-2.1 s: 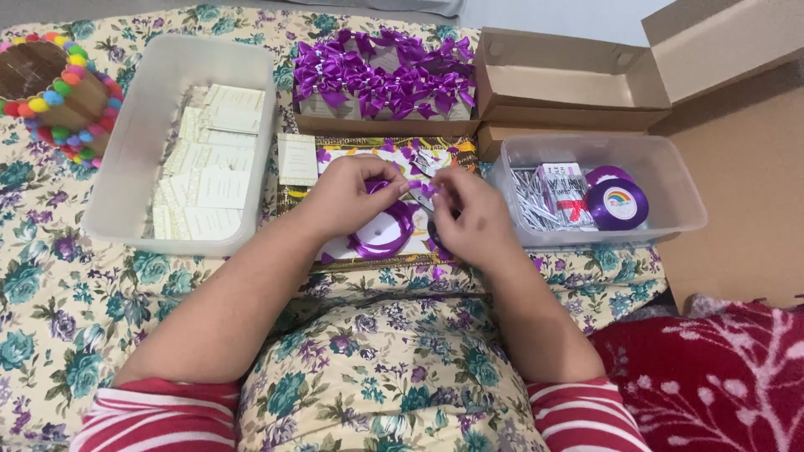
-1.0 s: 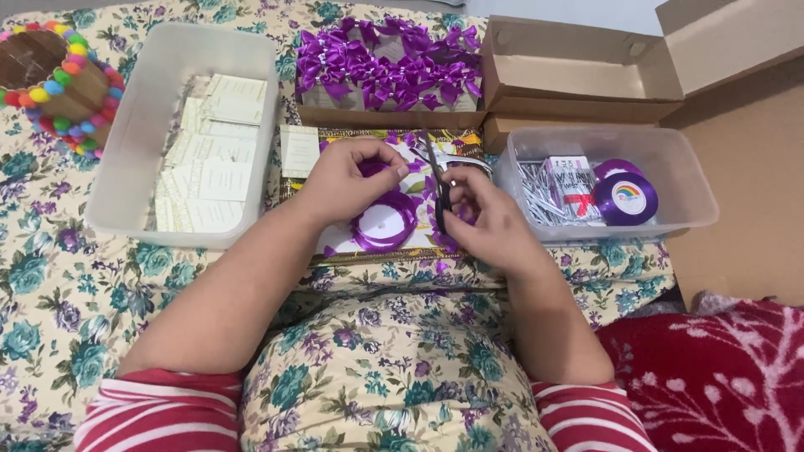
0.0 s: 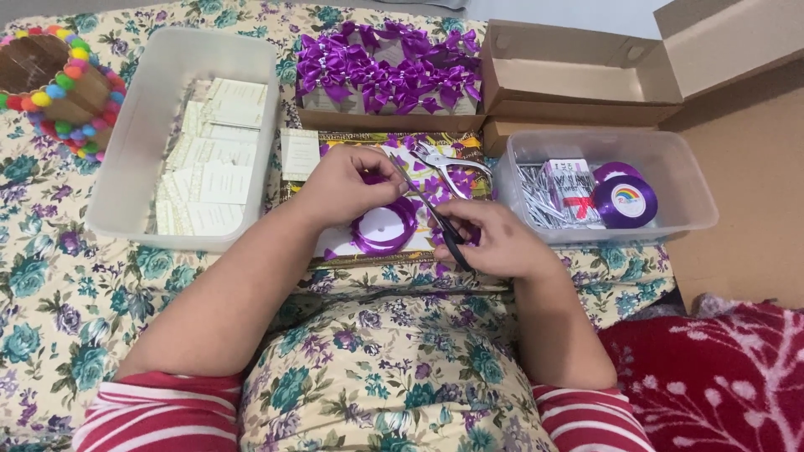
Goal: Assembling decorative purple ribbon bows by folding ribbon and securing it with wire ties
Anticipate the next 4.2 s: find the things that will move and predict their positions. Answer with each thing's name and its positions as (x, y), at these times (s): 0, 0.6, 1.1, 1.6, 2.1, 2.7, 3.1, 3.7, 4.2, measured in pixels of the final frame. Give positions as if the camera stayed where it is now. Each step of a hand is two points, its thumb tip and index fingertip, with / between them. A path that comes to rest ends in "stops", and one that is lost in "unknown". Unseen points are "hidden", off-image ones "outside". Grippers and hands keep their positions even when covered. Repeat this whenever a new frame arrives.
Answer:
black-handled scissors: (438, 220) (437, 219) (435, 220) (433, 220) (433, 217) (432, 215) (429, 212) (439, 192) (441, 204)
purple satin ribbon: (410, 186) (406, 185) (409, 187) (409, 189) (403, 187) (401, 186) (399, 186) (401, 174) (406, 164)
left hand: (397, 196)/(399, 192) (395, 194)/(396, 192) (395, 200)/(397, 196) (395, 199)/(395, 197) (396, 195)/(395, 193) (395, 197)/(394, 195) (394, 200)/(392, 198) (398, 178)/(403, 163) (403, 170)/(398, 156)
right hand: (437, 259)/(435, 219) (434, 258)/(430, 226) (432, 255)/(429, 226) (427, 260)/(429, 219) (423, 261)/(431, 227) (419, 259)/(430, 227) (417, 258)/(430, 226) (441, 232)/(447, 174) (449, 223)/(449, 209)

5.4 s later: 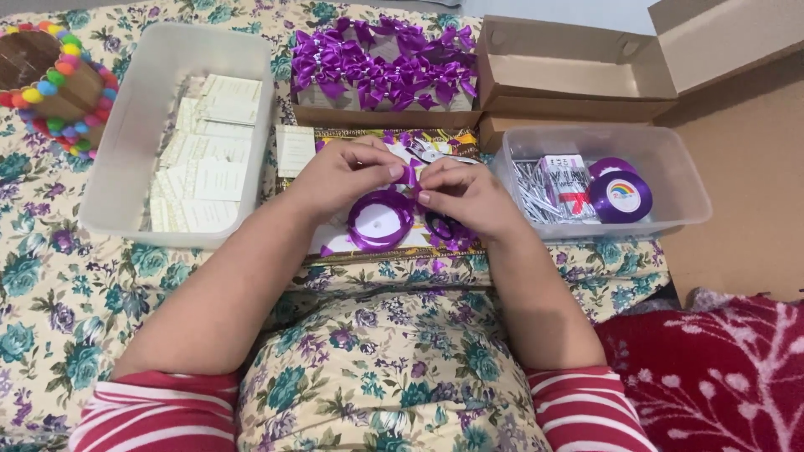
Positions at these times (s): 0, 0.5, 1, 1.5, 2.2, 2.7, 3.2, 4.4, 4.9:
left hand: (400, 177)/(406, 170) (397, 207)/(404, 199) (400, 183)/(399, 167) (404, 184)/(398, 169) (398, 200)/(400, 167) (396, 201)/(400, 163) (394, 201)/(401, 163) (393, 193)/(399, 177) (394, 191)/(401, 177)
right hand: (417, 202)/(418, 194) (443, 167)/(444, 158) (420, 190)/(427, 176) (419, 187)/(425, 173) (416, 191)/(424, 140) (415, 190)/(415, 160) (412, 191)/(406, 172) (415, 195)/(419, 166) (411, 197)/(418, 170)

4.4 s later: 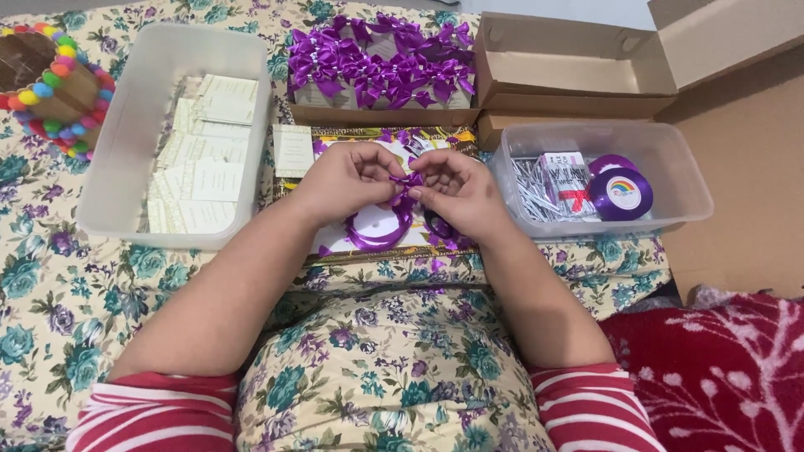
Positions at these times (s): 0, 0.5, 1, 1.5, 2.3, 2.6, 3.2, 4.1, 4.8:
purple satin ribbon: (406, 183) (407, 184) (406, 187) (409, 189) (411, 187) (412, 189) (413, 186) (414, 169) (417, 176)
silver wire twist tie: hidden hidden hidden hidden hidden (532, 160) (553, 134) (414, 180) (412, 174)
right hand: (413, 194)/(417, 165) (409, 196)/(416, 169) (412, 197)/(415, 179) (416, 197)/(417, 180) (537, 190)/(537, 192) (544, 180)/(547, 178) (563, 151)/(562, 143) (413, 187)/(414, 174) (418, 186)/(419, 160)

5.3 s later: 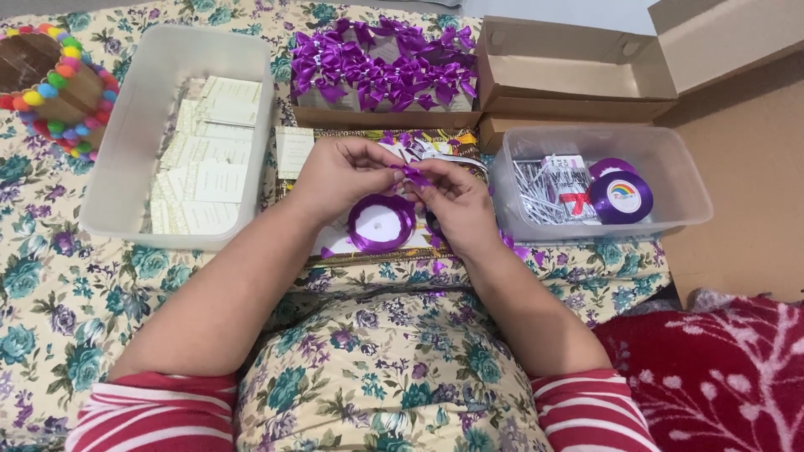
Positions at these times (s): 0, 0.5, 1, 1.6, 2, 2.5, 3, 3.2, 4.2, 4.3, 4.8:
purple satin ribbon: (413, 175) (413, 177) (411, 174) (412, 174) (405, 178) (406, 185) (411, 177) (413, 174) (406, 177) (406, 178) (402, 189)
silver wire twist tie: (411, 172) (421, 173) (419, 168) (409, 163) (409, 183) (406, 195) (402, 168) (404, 171) (407, 176) (406, 173) (404, 188)
left hand: (397, 179)/(397, 165) (397, 181)/(398, 166) (398, 183)/(397, 165) (400, 189)/(399, 174) (401, 191)/(402, 176) (398, 188)/(398, 174) (398, 181)/(395, 166) (398, 183)/(395, 165) (399, 169)/(404, 149) (397, 169)/(399, 140) (395, 183)/(395, 134)
right hand: (416, 186)/(413, 162) (410, 189)/(417, 167) (413, 189)/(427, 162) (438, 169)/(425, 155) (412, 183)/(412, 172) (410, 190)/(409, 178) (404, 201)/(406, 155) (409, 199)/(418, 154) (414, 188)/(415, 175) (414, 190)/(416, 177) (405, 196)/(407, 184)

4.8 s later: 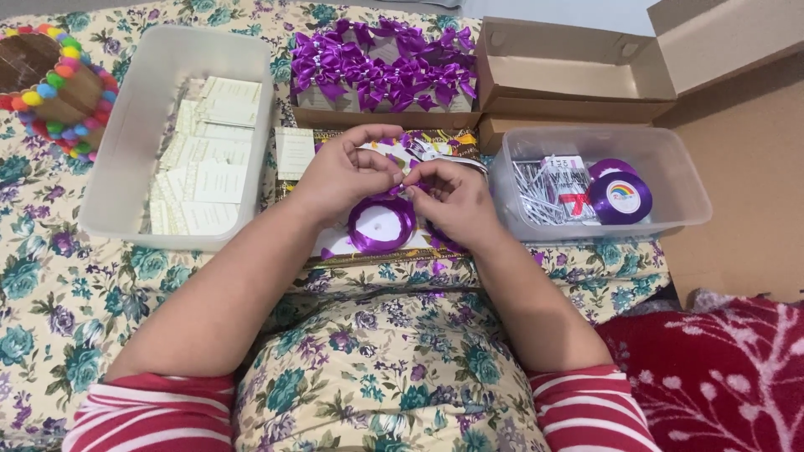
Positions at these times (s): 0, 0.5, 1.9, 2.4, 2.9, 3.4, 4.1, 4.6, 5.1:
purple satin ribbon: (402, 188) (411, 190) (418, 187) (419, 187) (413, 187) (411, 178) (416, 185) stops
left hand: (394, 182)/(395, 134) (393, 183)/(399, 134) (396, 187)/(399, 187) (400, 194)/(400, 190) (401, 200)/(397, 196) (395, 189)/(397, 187) (398, 191)/(403, 187) stops
right hand: (405, 195)/(406, 184) (405, 198)/(405, 190) (410, 196)/(412, 187) (410, 197)/(411, 186) (417, 197)/(412, 180) (413, 197)/(422, 157) (412, 204)/(421, 158) (419, 190)/(418, 167) (413, 195)/(416, 169)

